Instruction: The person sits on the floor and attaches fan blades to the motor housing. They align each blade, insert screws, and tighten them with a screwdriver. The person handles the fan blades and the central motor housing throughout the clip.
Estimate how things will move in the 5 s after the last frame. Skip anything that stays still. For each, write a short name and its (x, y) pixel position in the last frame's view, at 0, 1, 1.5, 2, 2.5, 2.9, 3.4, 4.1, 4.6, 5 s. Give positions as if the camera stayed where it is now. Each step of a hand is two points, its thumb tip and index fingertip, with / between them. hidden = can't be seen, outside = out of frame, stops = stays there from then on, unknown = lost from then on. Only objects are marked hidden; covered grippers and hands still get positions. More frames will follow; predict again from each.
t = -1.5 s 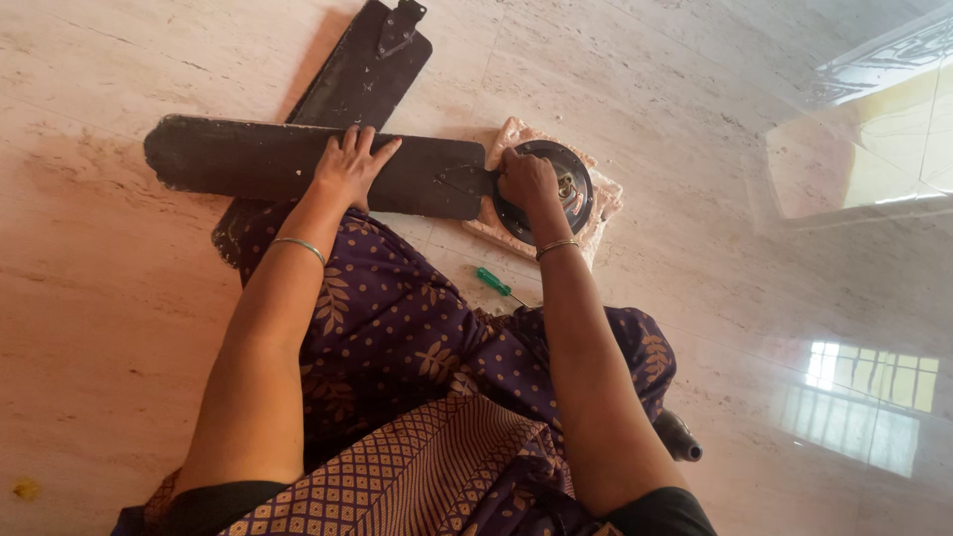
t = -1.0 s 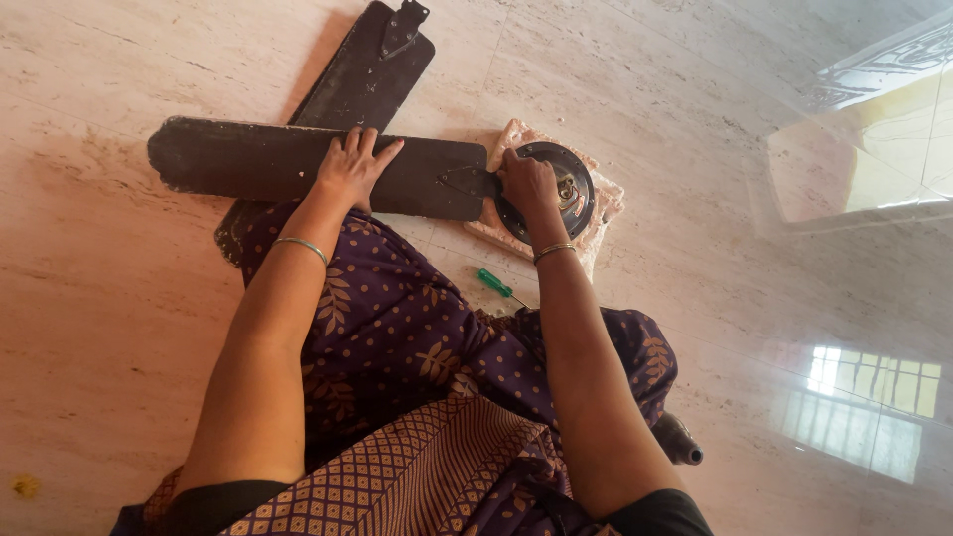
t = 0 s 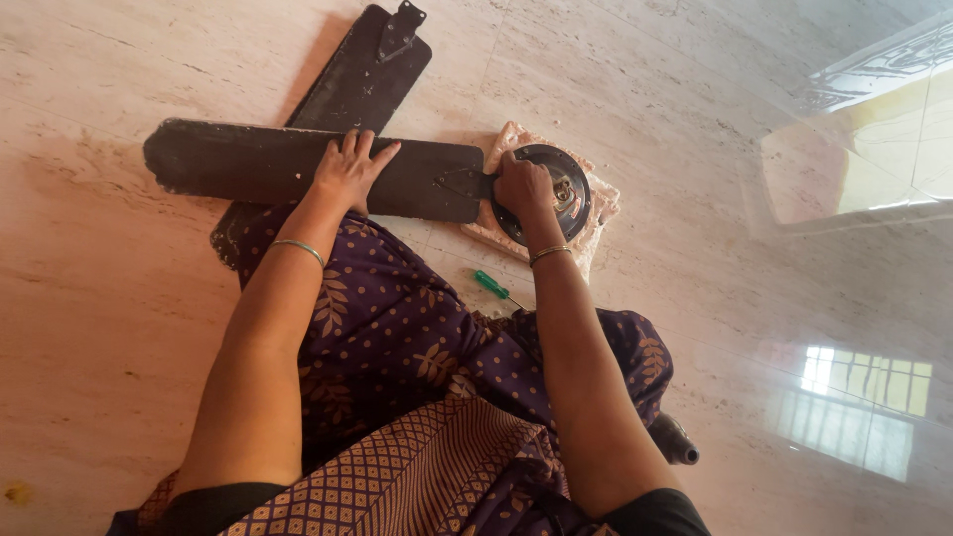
right hand: (504, 175)/(506, 169) (478, 217)/(478, 194) (480, 194)/(483, 191) (477, 198)/(482, 191) (481, 190)/(486, 188) (481, 195)/(482, 191) (489, 201)/(495, 196) (493, 194)/(501, 194) (498, 197)/(501, 193) (493, 187)/(503, 185)

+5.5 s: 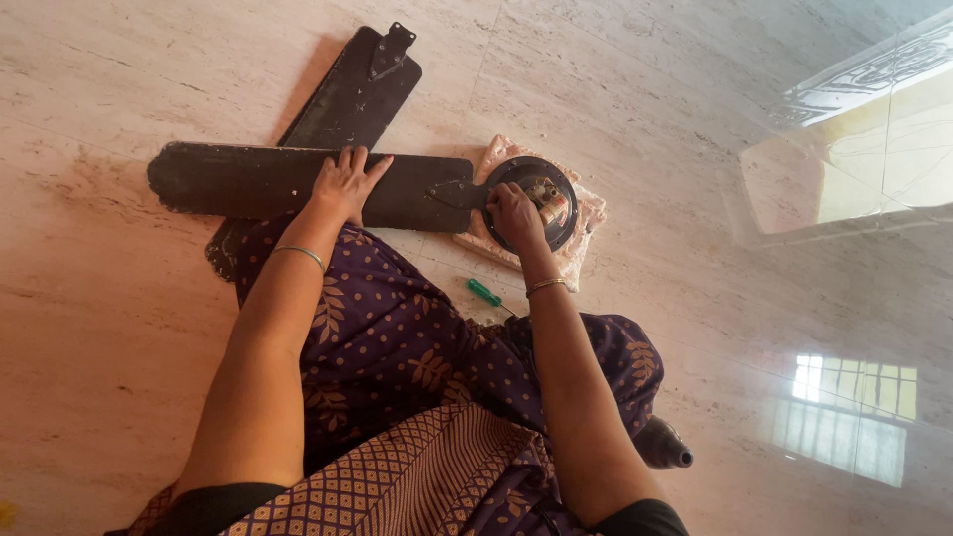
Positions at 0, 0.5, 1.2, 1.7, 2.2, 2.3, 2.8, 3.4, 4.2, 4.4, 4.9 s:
dark brown fan blade with chipped edges: (305, 185) (306, 183) (310, 183) (332, 199) (337, 195) (328, 195) (339, 186) stops
dark brown fan blade: (334, 118) (334, 118) (334, 118) (334, 118) (334, 118) (334, 118) (331, 132) (319, 130) (499, 89) (541, 128) (547, 175)
left hand: (356, 230)/(389, 155) (355, 227)/(389, 153) (379, 209)/(369, 141) (468, 231)/(466, 147) (421, 218)/(412, 163) (411, 203)/(397, 152) (366, 163)/(311, 106) (374, 148)/(346, 58) (508, 116)/(577, 90) (538, 186)/(614, 171) (523, 229)/(603, 240)
right hand: (490, 204)/(493, 200) (487, 203)/(494, 200) (512, 284)/(516, 272) (495, 292)/(496, 283) (554, 324)/(555, 316) (564, 324)/(564, 315) (559, 299)/(560, 293) (552, 302)/(553, 297) (588, 295)/(597, 281) (653, 314)/(643, 286) (611, 297)/(604, 289)

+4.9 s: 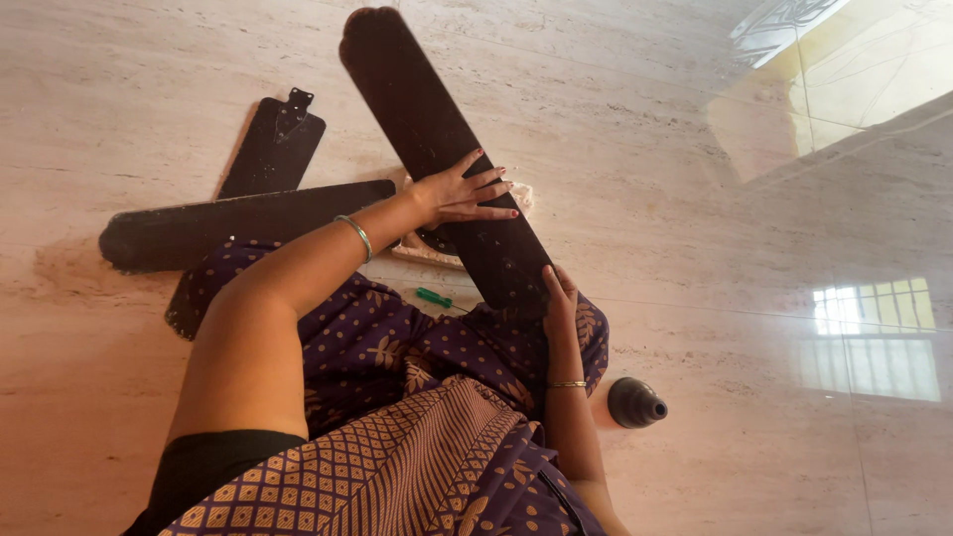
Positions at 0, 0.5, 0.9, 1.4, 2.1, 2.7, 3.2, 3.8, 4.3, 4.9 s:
dark brown fan blade: (447, 167) (536, 152) (536, 150) (531, 155) (523, 156) (522, 157) (530, 151) stops
round dark fan motor housing: (444, 232) (450, 207) (452, 206) (453, 207) (450, 206) (451, 206) (453, 208) (453, 206) (453, 212) (450, 221)
white foam packing block: (424, 255) (424, 255) (424, 255) (424, 255) (424, 255) (424, 255) (421, 160) (420, 156) (420, 161) (420, 170)
left hand: (443, 223)/(514, 213) (458, 236)/(448, 181) (435, 251)/(425, 205) (434, 253)/(425, 210) (446, 256)/(437, 203) (457, 239)/(442, 179) (465, 233)/(458, 176) (459, 239)/(467, 167) (458, 238)/(472, 174) (459, 253)/(448, 183)

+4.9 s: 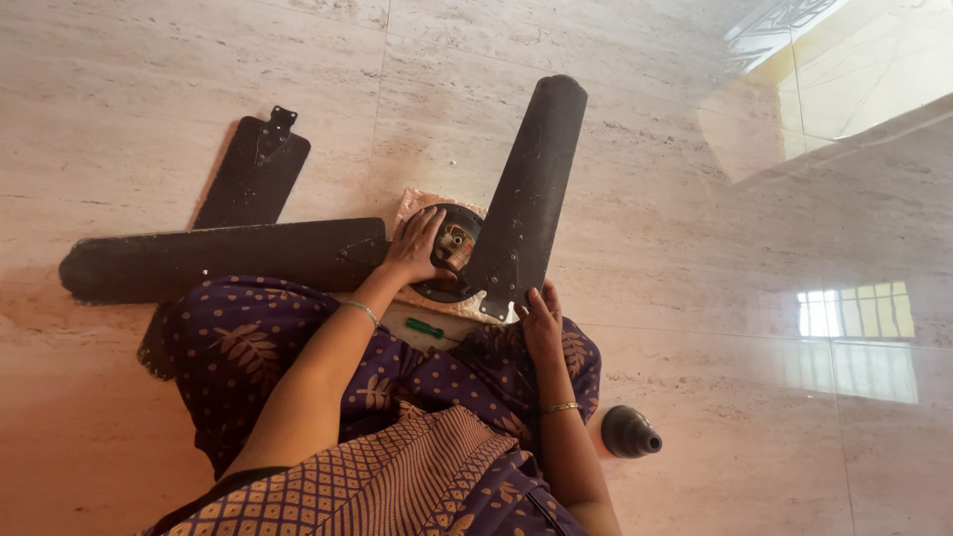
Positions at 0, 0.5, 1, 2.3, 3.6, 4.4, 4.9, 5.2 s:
dark brown fan blade: (529, 191) (528, 195) (536, 163) (522, 166) (527, 159) (510, 110) (516, 131) (507, 131)
white foam packing block: (412, 203) (463, 310) (484, 311) (487, 304) (479, 306) stops
left hand: (454, 283)/(443, 210) (461, 276)/(466, 216) (455, 276)/(443, 221) (473, 270)/(462, 222) (471, 243)/(467, 230) (481, 157)/(462, 149) (462, 176)/(457, 180) (457, 179)/(455, 183)
right hand: (536, 293)/(537, 281) (533, 294)/(534, 281) (534, 261)/(537, 250) (525, 266)/(528, 254) (526, 263)/(525, 249) (514, 199)/(519, 186) (517, 290)/(515, 282) (509, 287)/(510, 281)

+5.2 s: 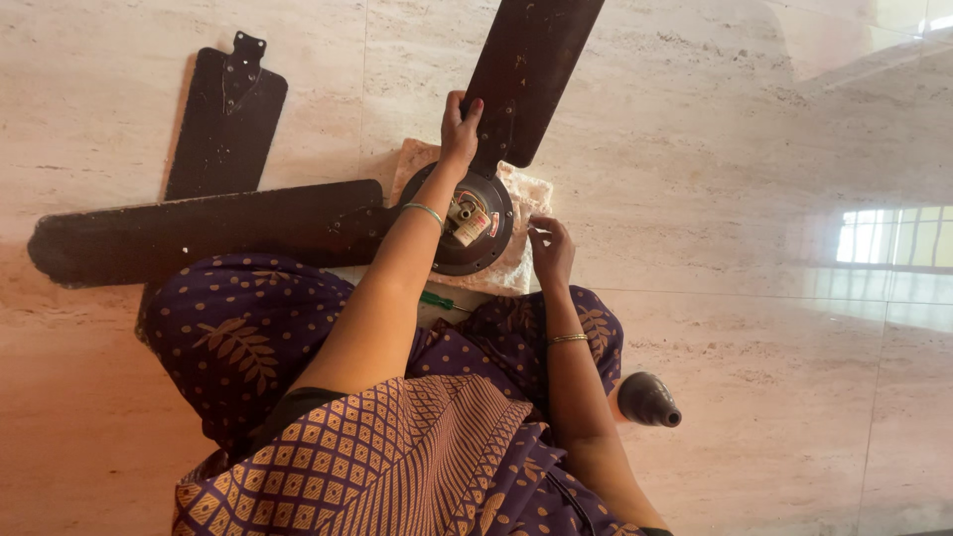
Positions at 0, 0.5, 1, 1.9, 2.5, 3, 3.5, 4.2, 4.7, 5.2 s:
dark brown fan blade: (542, 37) (532, 44) (538, 49) (535, 47) (528, 56) (535, 54) (537, 54) (539, 43) (545, 38) (545, 36)
right hand: (532, 229)/(534, 222) (531, 230)/(533, 223) (531, 230)/(531, 225) (540, 229)/(538, 227) (528, 242)/(529, 233) (537, 226)/(538, 220) (493, 184)/(494, 179) (484, 171)/(487, 175) (479, 169)/(490, 172) (487, 173)/(491, 174)

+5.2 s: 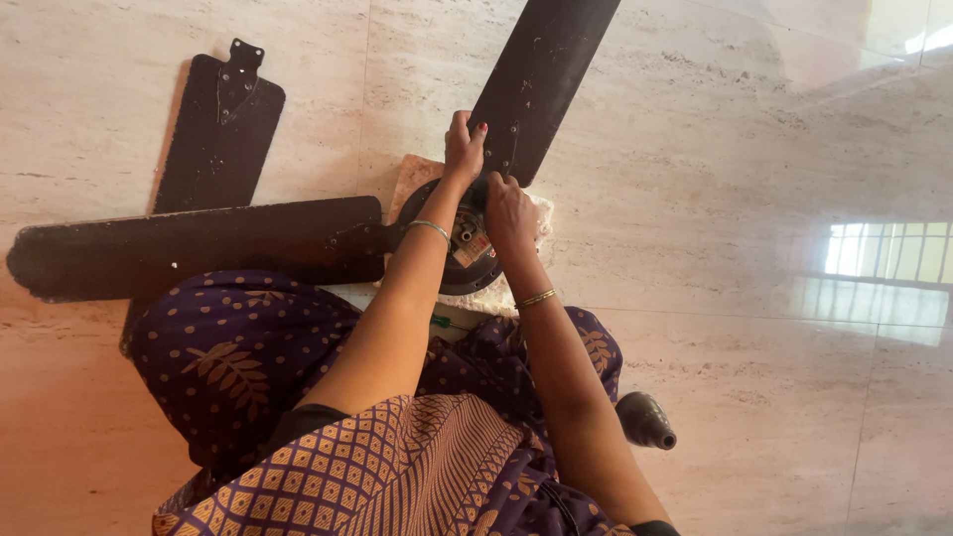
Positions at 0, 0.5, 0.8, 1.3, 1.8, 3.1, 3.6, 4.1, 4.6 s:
right hand: (492, 190)/(496, 192) (486, 185)/(498, 189) (485, 187)/(495, 189) (485, 187)/(496, 189) (488, 190)/(497, 188) (485, 189)/(495, 194) (486, 190)/(497, 195) (488, 190)/(499, 196) (525, 209)/(530, 220)

